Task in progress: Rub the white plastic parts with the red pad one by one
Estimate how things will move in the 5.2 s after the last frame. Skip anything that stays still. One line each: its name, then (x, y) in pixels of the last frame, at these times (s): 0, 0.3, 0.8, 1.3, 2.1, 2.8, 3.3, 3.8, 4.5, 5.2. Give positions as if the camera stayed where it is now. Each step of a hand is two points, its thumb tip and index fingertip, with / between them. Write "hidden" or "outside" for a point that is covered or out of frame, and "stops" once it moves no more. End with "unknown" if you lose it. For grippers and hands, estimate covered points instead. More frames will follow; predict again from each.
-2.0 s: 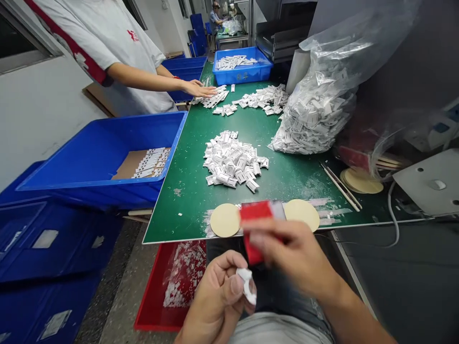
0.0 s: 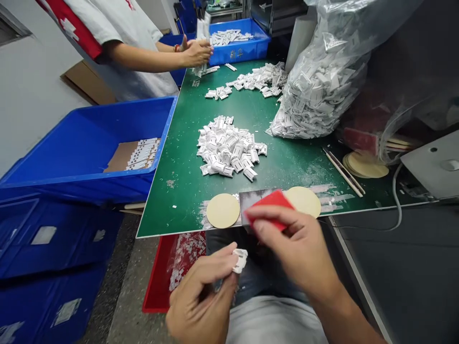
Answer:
red sanding pad: (270, 214) (278, 221) (289, 232) (271, 227) (262, 272) hidden hidden (322, 246) (256, 297) (283, 212)
white plastic part: (240, 260) (232, 277) (241, 277) (242, 279) (248, 289) hidden hidden hidden hidden hidden
white plastic part: hidden hidden hidden hidden hidden hidden hidden (243, 228) (232, 242) (223, 255)
left hand: (233, 270)/(236, 274) (230, 275)/(231, 284) (247, 274)/(230, 265) (239, 266)/(245, 257) (245, 274)/(247, 266) outside (251, 102)/(243, 97) (246, 231)/(237, 220) (238, 267)/(229, 270) (227, 259)/(181, 262)
right hand: (252, 231)/(248, 222) (259, 233)/(250, 219) (290, 243)/(272, 233) (264, 269)/(237, 253) (276, 273)/(252, 255) unknown

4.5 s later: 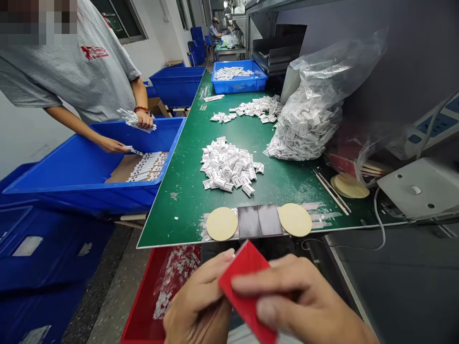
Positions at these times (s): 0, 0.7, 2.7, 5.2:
red sanding pad: (250, 290) (274, 222) (272, 232) (285, 229)
white plastic part: (231, 250) (222, 262) (246, 299) hidden
left hand: (235, 273)/(228, 272) (225, 267)/(184, 267) (244, 322)/(229, 310) unknown
right hand: (257, 259)/(248, 239) (266, 237)/(262, 216) (268, 246)/(268, 230) (274, 233)/(269, 217)

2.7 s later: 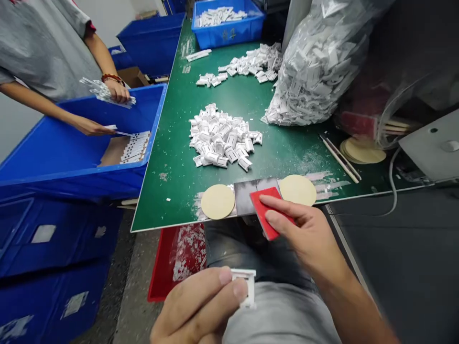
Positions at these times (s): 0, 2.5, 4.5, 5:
red sanding pad: (273, 212) (288, 208) (364, 228) (303, 230)
right hand: (268, 228)/(267, 210) (274, 212)/(269, 195) (383, 202)/(340, 192) (305, 211)/(289, 211)

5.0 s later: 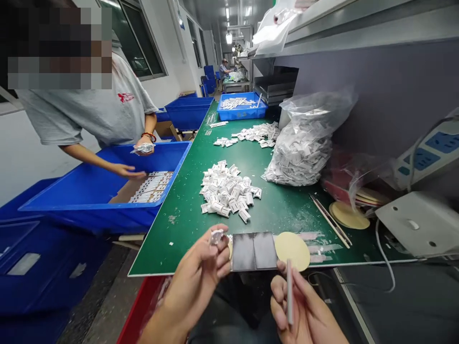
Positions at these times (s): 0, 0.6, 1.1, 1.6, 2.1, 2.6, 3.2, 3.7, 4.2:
red sanding pad: (290, 291) (261, 272) outside (242, 301) (285, 281) (273, 252) (282, 262) outside outside
white plastic part: (217, 236) (239, 303) (229, 287) (225, 315) (220, 299) (242, 319) (241, 328) (232, 314) (234, 318)
left hand: (222, 246)/(225, 232) (238, 297)/(246, 292) (225, 290)/(195, 258) (245, 310)/(199, 299) (222, 301)/(211, 294) (245, 326)/(239, 316) (241, 326)/(229, 328) (234, 333)/(234, 326) (228, 327)/(226, 324)
right hand: (291, 271)/(279, 269) (268, 295)/(258, 273) (253, 339)/(246, 319) (247, 292)/(242, 269) (286, 264)/(276, 257) (258, 272)/(255, 253) (272, 258)/(263, 254) outside outside

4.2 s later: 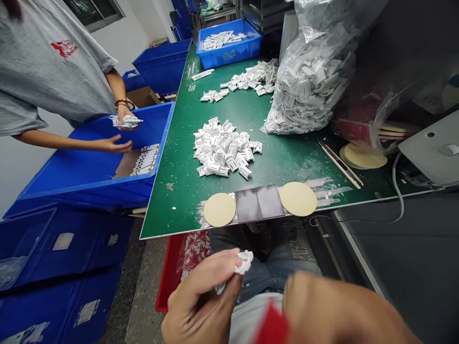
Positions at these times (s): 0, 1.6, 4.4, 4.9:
red sanding pad: (273, 326) (284, 237) hidden hidden
left hand: (238, 270)/(234, 269) (241, 261)/(237, 256) (249, 126)/(245, 121) (253, 114)/(249, 112)
right hand: outside (280, 254)/(252, 252) unknown

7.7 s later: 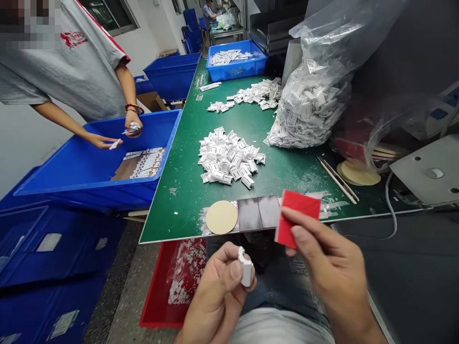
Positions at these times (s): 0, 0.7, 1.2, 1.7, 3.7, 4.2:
red sanding pad: (298, 221) (276, 268) (290, 235) (294, 264) hidden hidden
white plastic part: (245, 268) (251, 278) (253, 285) (253, 279) (244, 287) (255, 271)
left hand: (244, 265)/(243, 259) (253, 288)/(244, 280) (247, 285)/(239, 281) (253, 286)/(240, 285) (253, 288)/(226, 277) (254, 268)/(240, 260)
right hand: (288, 245)/(280, 228) (267, 251)/(264, 232) (281, 241)/(277, 223) (302, 270)/(291, 265) unknown

